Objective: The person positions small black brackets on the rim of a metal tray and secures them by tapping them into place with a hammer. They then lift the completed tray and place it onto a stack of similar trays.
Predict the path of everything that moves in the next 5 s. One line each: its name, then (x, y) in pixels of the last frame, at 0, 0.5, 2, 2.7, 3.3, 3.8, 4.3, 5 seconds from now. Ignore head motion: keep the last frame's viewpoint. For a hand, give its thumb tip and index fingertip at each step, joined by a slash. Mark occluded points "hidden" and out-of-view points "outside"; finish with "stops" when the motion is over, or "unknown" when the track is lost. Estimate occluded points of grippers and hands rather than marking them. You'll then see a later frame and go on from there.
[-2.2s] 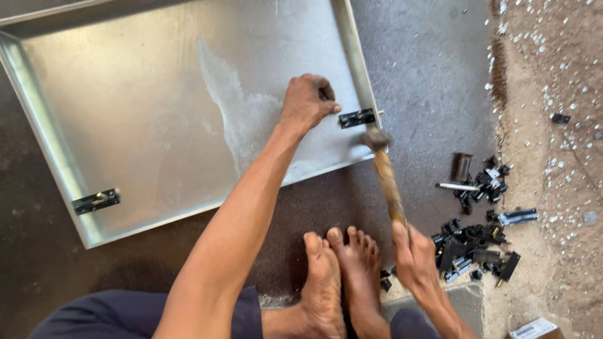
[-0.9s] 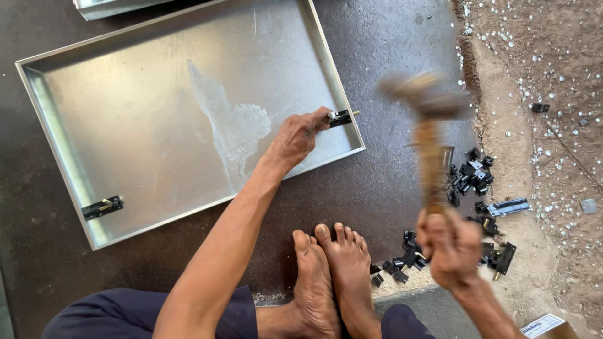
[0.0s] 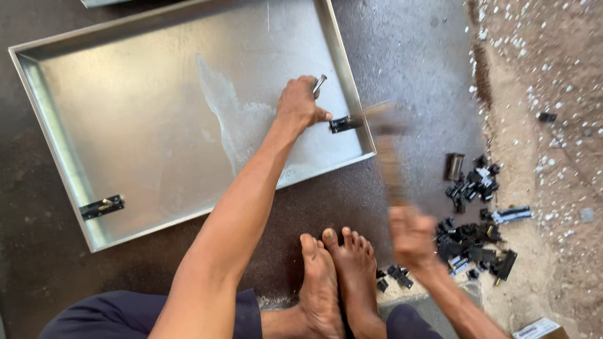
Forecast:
wooden-handled hammer: (391, 165) (367, 179) (413, 260) stops
metal tray with black brackets: (193, 118) (193, 118) (201, 118) (197, 134) outside hidden outside hidden
left hand: (331, 123)/(313, 105) (333, 123)/(315, 101) (332, 151)/(327, 148) (318, 166)/(307, 179) outside/(182, 316) unknown
right hand: (397, 215)/(398, 227) (384, 216)/(389, 239) (346, 166)/(336, 134) (326, 200)/(327, 175) (307, 219)/(312, 212) outside (251, 196)/(244, 189) (339, 251)/(342, 232)

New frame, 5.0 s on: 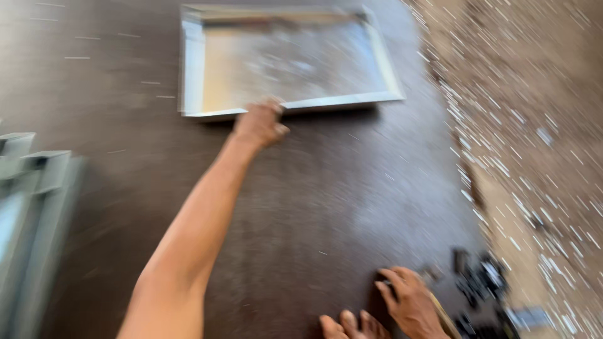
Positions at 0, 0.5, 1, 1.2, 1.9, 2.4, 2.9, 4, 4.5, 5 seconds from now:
wooden-handled hammer: (437, 306) (437, 306) (437, 306) (437, 306) (439, 333) outside outside outside outside (442, 308)
shiny metal tray: (287, 61) (316, 132) (289, 214) (277, 214) (277, 214) (277, 214) (277, 214) (262, 204) (261, 220) (261, 220)
black bracket with brass pin: hidden hidden (554, 317) (497, 302) (319, 257) (324, 267) (320, 214) (354, 171) (368, 177) (367, 174)
left hand: (283, 130)/(275, 109) (292, 197)/(278, 196) (287, 295)/(287, 278) (388, 303)/(388, 265) (319, 273)/(317, 248) (315, 279)/(315, 267) (310, 220)/(311, 210) (349, 176)/(347, 166) (363, 177)/(353, 175) (360, 181)/(355, 175)
right hand: (380, 285)/(382, 269) (486, 311)/(493, 297) (374, 332)/(375, 308) (368, 323)/(367, 299) (453, 313)/(457, 308) (506, 267)/(501, 261) (494, 247)/(495, 246) (362, 176)/(366, 176) (436, 290)/(447, 278) (442, 283)/(446, 274)

